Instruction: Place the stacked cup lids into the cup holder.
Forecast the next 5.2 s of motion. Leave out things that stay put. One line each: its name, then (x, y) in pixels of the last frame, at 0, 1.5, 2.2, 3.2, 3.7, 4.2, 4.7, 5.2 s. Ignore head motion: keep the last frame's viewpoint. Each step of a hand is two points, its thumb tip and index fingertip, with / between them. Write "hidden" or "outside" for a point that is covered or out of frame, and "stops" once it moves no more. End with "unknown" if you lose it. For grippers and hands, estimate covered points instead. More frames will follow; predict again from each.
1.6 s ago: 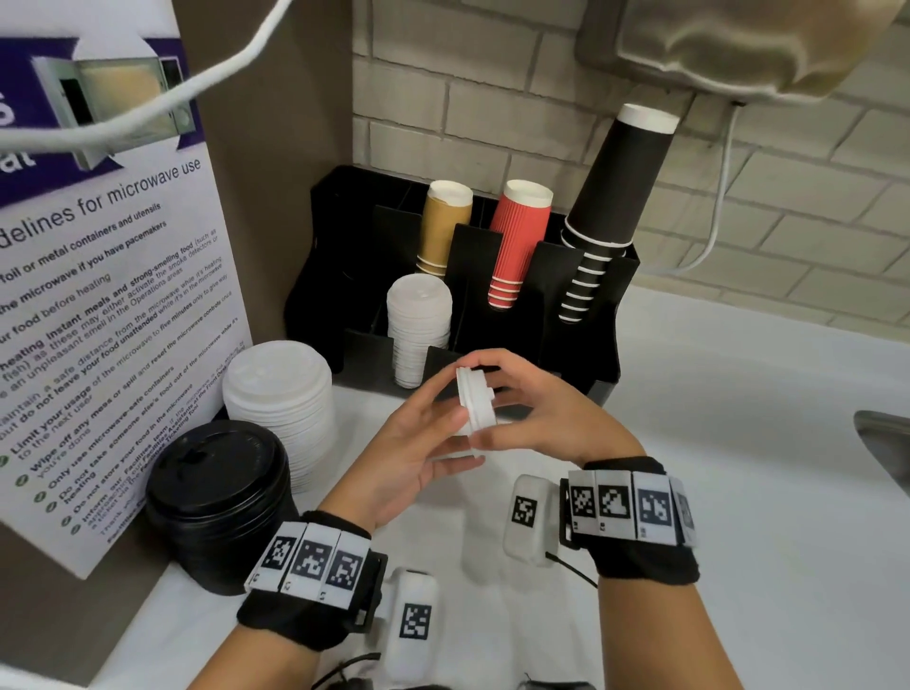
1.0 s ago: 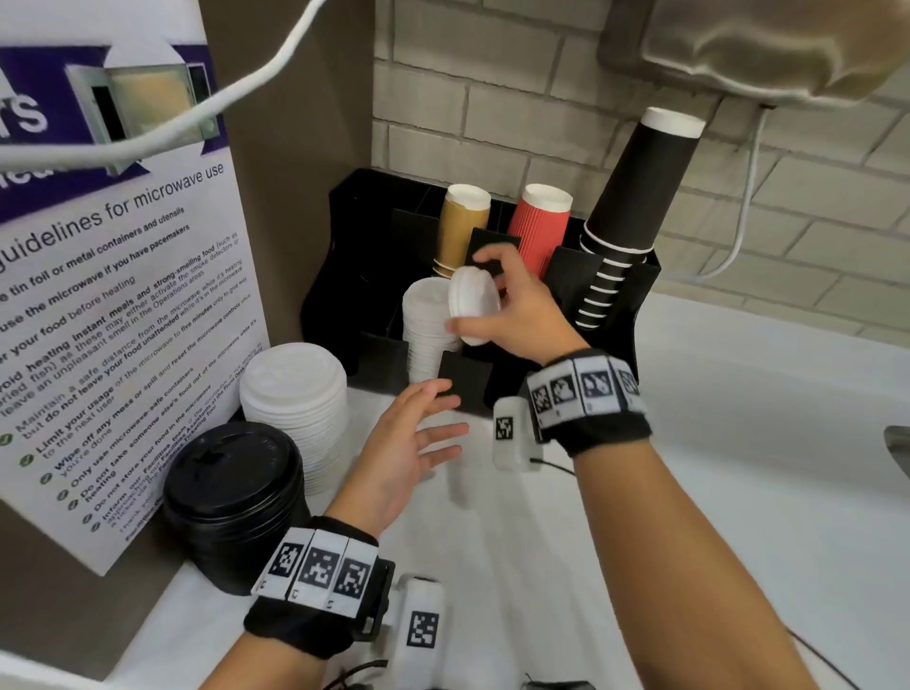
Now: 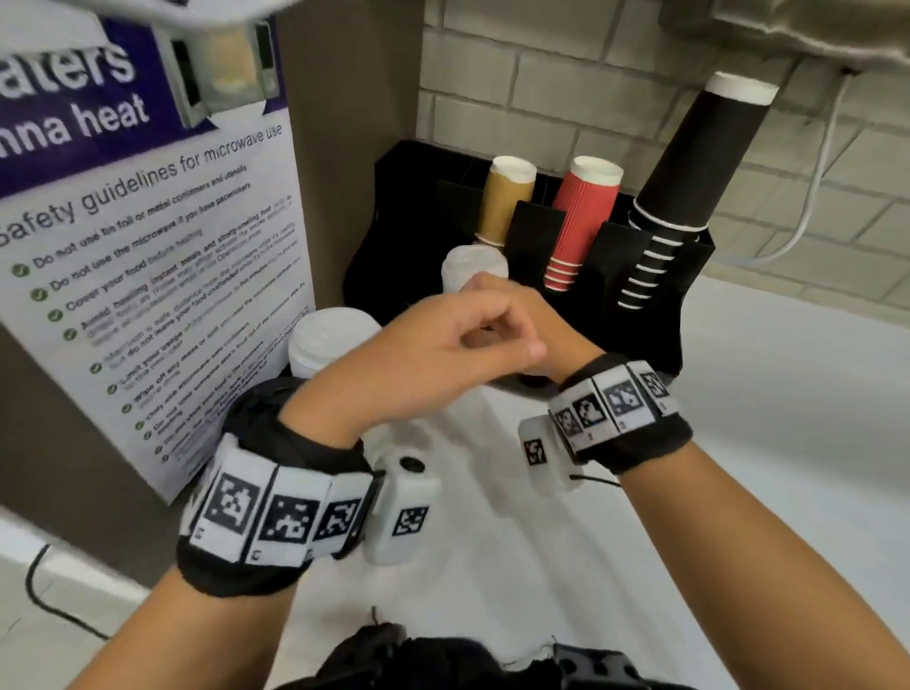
stack of black lids: (263, 405) (467, 393) (429, 397) stops
small bunch of black lids: hidden hidden (431, 346) (493, 301) (496, 298) (549, 310) hidden hidden
left hand: (543, 347)/(543, 356) (473, 416)/(474, 334) (407, 315)/(417, 287) (492, 304)/(476, 237) (504, 313)/(479, 250) (428, 290)/(455, 284) (428, 284)/(442, 277) (406, 288)/(425, 278)
right hand: (456, 330)/(451, 313) (455, 431)/(459, 358) (417, 396)/(411, 306) (496, 336)/(489, 242) (486, 352)/(491, 255) (538, 346)/(557, 276) (531, 380)/(530, 324) (549, 307)/(541, 297)

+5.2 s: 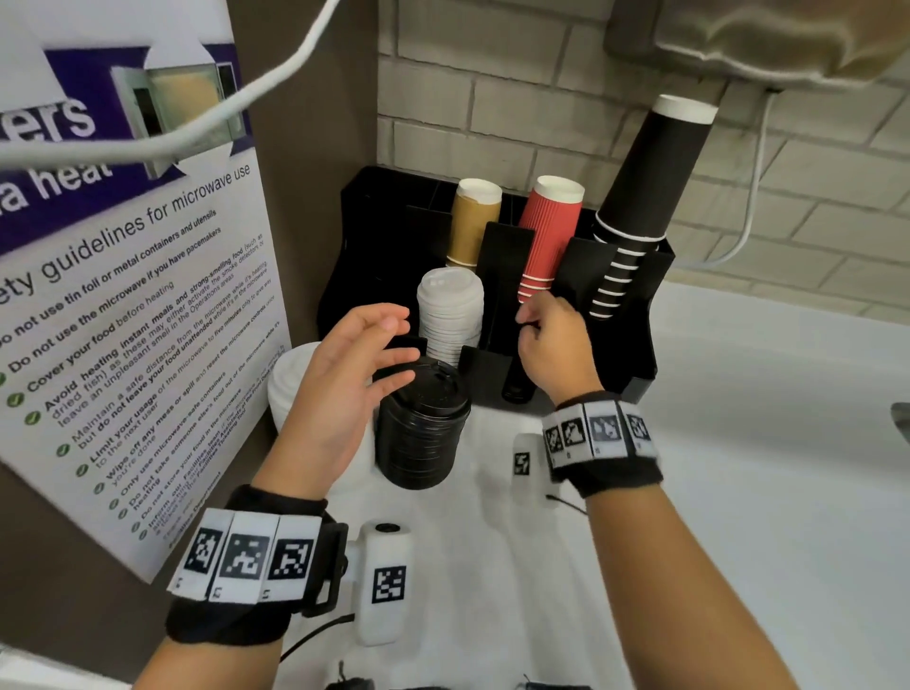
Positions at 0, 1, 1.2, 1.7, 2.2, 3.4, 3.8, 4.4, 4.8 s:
small bunch of black lids: hidden (462, 324) (468, 318) (477, 330) (494, 338) (527, 339) (529, 355) hidden hidden
small bunch of black lids: hidden hidden hidden hidden hidden hidden (413, 392) (471, 356) (487, 360)
left hand: (391, 322)/(410, 311) (469, 383)/(427, 270) (476, 374)/(439, 274) (485, 384)/(450, 285) (492, 399)/(455, 288) (420, 346)/(418, 315) (401, 337)/(400, 309) (501, 413)/(447, 293) (506, 418)/(471, 302)
right hand: (529, 325)/(519, 315) (451, 354)/(460, 286) (460, 343)/(460, 284) (480, 357)/(468, 284) (473, 375)/(475, 299) (518, 347)/(510, 320) (393, 443)/(413, 379) (467, 370)/(473, 327) (505, 369)/(495, 314)

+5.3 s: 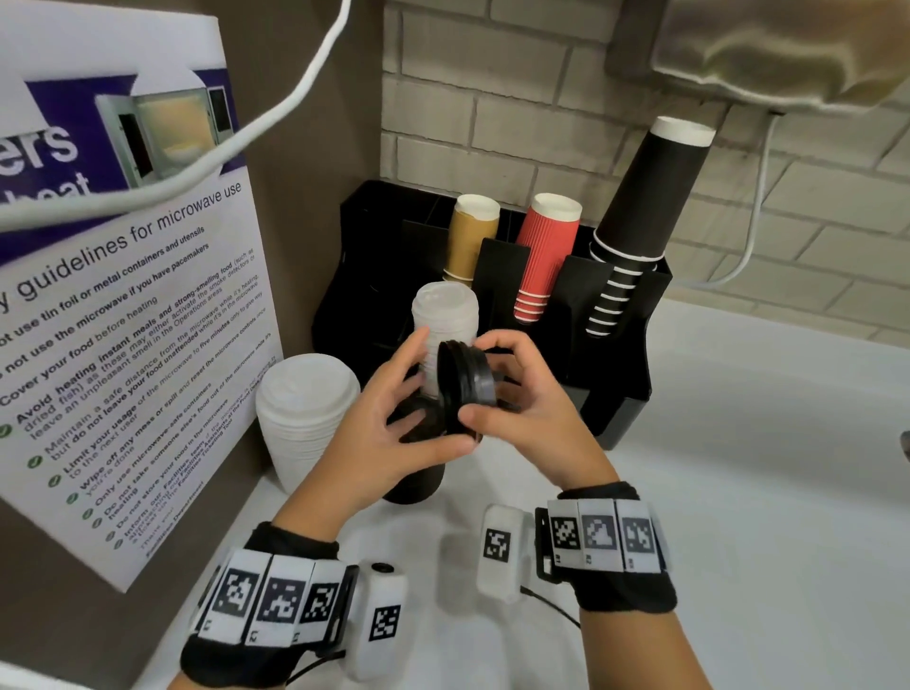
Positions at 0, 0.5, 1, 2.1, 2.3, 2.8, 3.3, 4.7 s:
small bunch of black lids: (465, 388) (517, 350) hidden hidden hidden hidden hidden hidden
small bunch of black lids: hidden hidden hidden (421, 397) (465, 387) (497, 408) (491, 399) (511, 364)
left hand: (473, 446)/(429, 329) (406, 379)/(405, 335) (389, 367)/(391, 330) (398, 372)/(394, 332) (477, 438)/(429, 324) (494, 458)/(464, 344) (498, 456)/(468, 338) (407, 361)/(397, 324)
right hand: (458, 413)/(473, 348) (512, 387)/(508, 332) (510, 420)/(498, 354) (407, 426)/(423, 370) (448, 392)/(470, 334) (478, 419)/(481, 339) (487, 417)/(485, 342) (509, 405)/(498, 338)

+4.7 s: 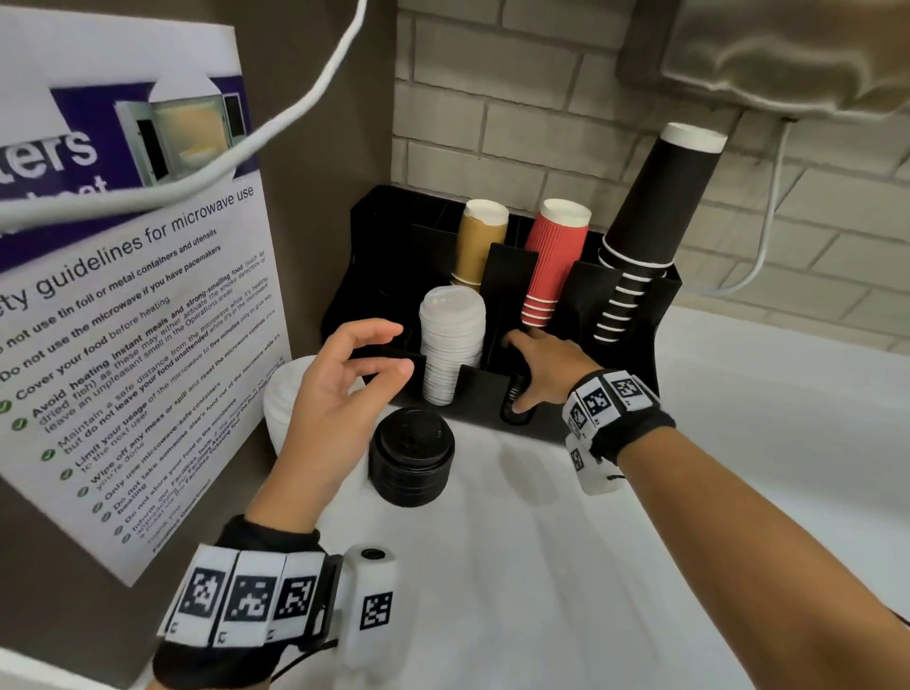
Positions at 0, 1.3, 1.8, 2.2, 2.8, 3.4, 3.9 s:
small bunch of black lids: hidden hidden (411, 436) (405, 429) (475, 403) (474, 387) (532, 346)
left hand: (412, 363)/(403, 326) (422, 368)/(413, 332) (417, 361)/(411, 326) (405, 360)/(402, 324) (483, 452)/(460, 346) (478, 449)/(448, 336) (431, 384)/(428, 339)
right hand: (515, 410)/(506, 342) (510, 405)/(500, 364) (401, 462)/(404, 390) (397, 468)/(396, 389) (472, 414)/(458, 356) (460, 414)/(472, 347) (516, 376)/(529, 320)

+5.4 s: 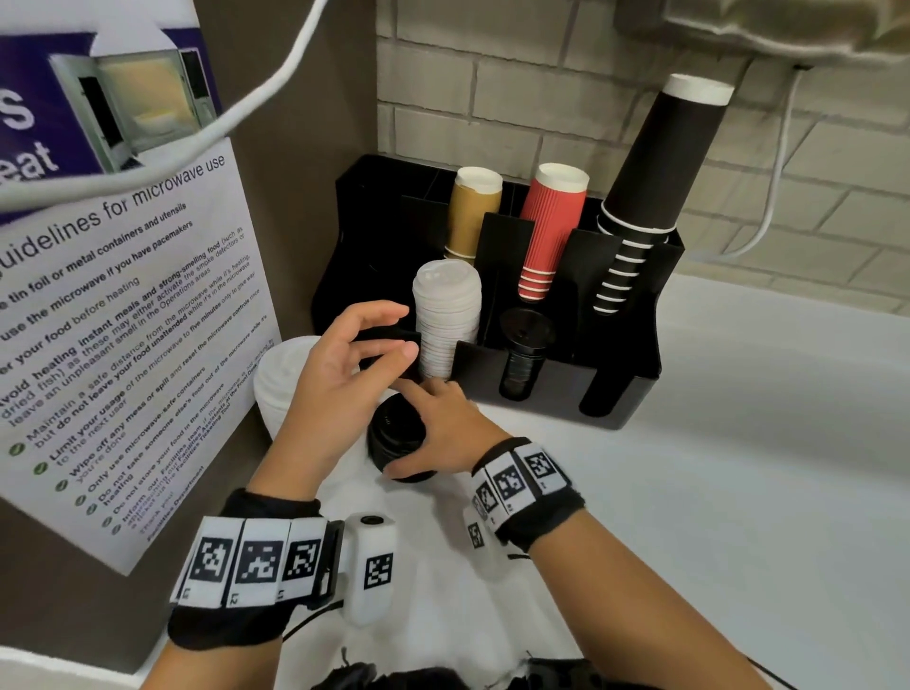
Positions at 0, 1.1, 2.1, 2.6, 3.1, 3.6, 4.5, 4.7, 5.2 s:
small bunch of black lids: (398, 428) (438, 353) (514, 334) (511, 329) (506, 322) hidden hidden hidden hidden
small bunch of black lids: hidden hidden hidden hidden (354, 422) hidden (507, 290) (500, 307) (487, 317)
left hand: (413, 346)/(410, 310) (464, 417)/(448, 301) (407, 336)/(409, 295) (405, 328)/(406, 291) (387, 325)/(385, 288) (462, 422)/(444, 296) (413, 350)/(401, 282) (420, 347)/(408, 289) (419, 346)/(415, 295)
right hand: (384, 472)/(385, 381) (448, 390)/(454, 317) (510, 362)/(510, 298) (448, 356)/(442, 312) (385, 476)/(380, 398) (449, 382)/(451, 304) (525, 325)/(535, 261) (518, 344)/(512, 284) (510, 360)/(502, 290)

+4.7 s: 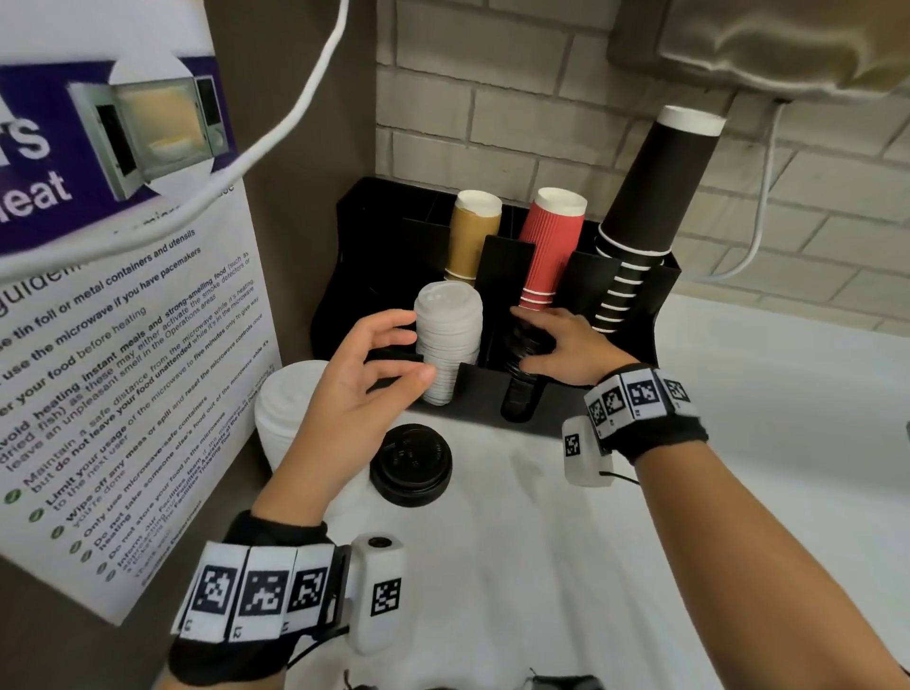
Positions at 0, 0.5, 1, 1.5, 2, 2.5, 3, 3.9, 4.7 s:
stack of black lids: (411, 465) (411, 465) (411, 465) (411, 465) (396, 473) (501, 403) (513, 407) (556, 299) (522, 342)
left hand: (433, 373)/(421, 315) (432, 372)/(428, 321) (431, 374)/(427, 324) (431, 371)/(426, 322) (432, 380)/(432, 333) (506, 472)/(478, 335) (506, 458)/(475, 334) (458, 408)/(433, 327) (455, 393)/(449, 349)
right hand: (521, 365)/(513, 305) (512, 381)/(503, 311) (507, 381)/(499, 321) (495, 376)/(476, 328) (403, 521)/(392, 432) (478, 435)/(477, 344) (483, 442)/(483, 340) (538, 336)/(546, 264) (528, 379)/(513, 303)

